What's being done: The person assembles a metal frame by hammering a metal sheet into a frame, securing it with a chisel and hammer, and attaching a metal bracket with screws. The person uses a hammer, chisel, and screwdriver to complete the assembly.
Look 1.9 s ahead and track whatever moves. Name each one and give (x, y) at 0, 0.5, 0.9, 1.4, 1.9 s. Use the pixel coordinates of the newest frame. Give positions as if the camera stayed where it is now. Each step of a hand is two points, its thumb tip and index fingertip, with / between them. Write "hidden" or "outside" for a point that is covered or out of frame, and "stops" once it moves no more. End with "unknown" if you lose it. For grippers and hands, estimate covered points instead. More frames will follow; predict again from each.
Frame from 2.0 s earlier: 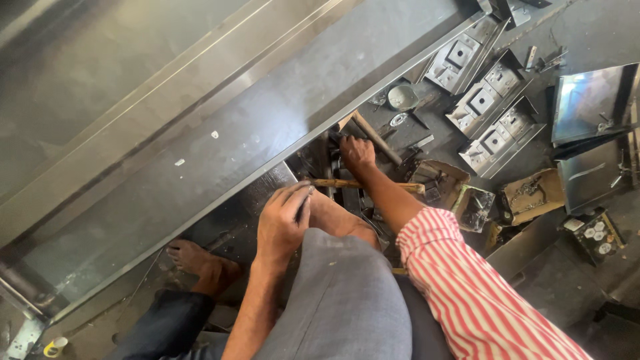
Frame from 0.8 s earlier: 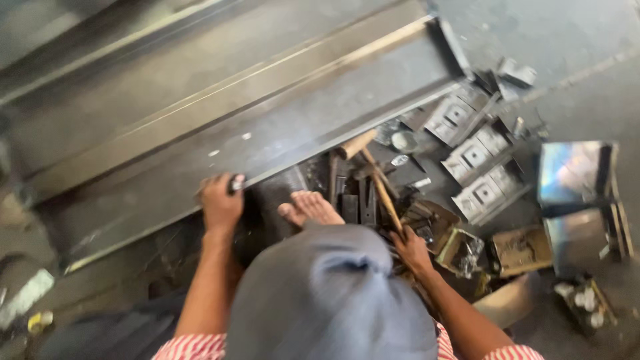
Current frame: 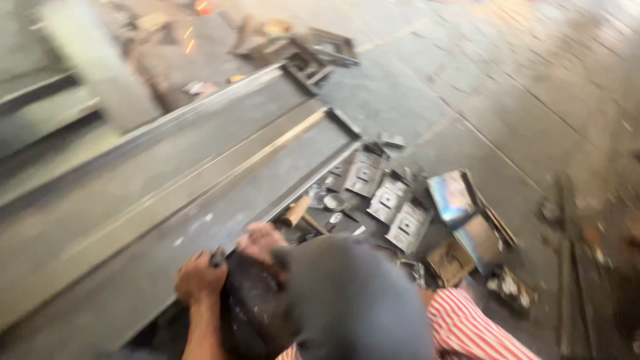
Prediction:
short steel chisel: (217, 258) (224, 249) (195, 240) (204, 180) (206, 187)
heavy hammer with thick wooden handle: (377, 262) (356, 245) (363, 238) (370, 216) (380, 187)
left hand: (225, 248)/(215, 255) (228, 233)/(224, 244) (220, 216)/(215, 224) (212, 180)/(210, 182) (213, 187)/(200, 184)
right hand: (275, 250)/(272, 236) (261, 234)/(254, 225) (266, 228)/(262, 221) (274, 212)/(267, 204) (255, 235)/(251, 229)

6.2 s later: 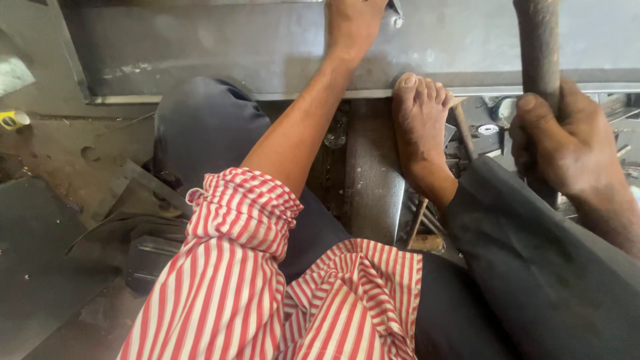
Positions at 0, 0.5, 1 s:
heavy hammer with thick wooden handle: (540, 65) (579, 61) (568, 104)
left hand: outside outside/(383, 6) (407, 11)/(392, 5)

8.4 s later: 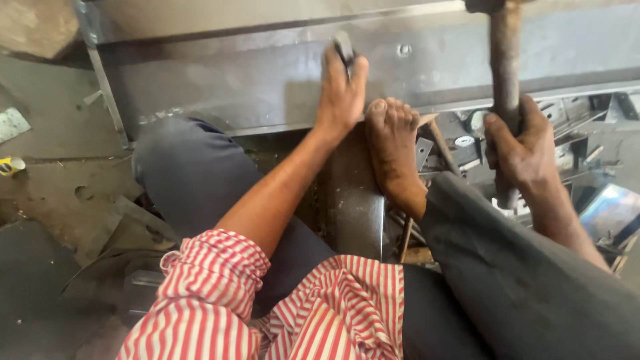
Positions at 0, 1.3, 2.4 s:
short steel chisel: (345, 53) (414, 13) (403, 53)
heavy hammer with thick wooden handle: (505, 75) (539, 65) (505, 74)
left hand: (362, 61)/(350, 44) (423, 25)/(412, 3) (408, 74)/(395, 65)
right hand: (490, 120)/(498, 123) (485, 104)/(494, 111) (507, 118)/(531, 102)

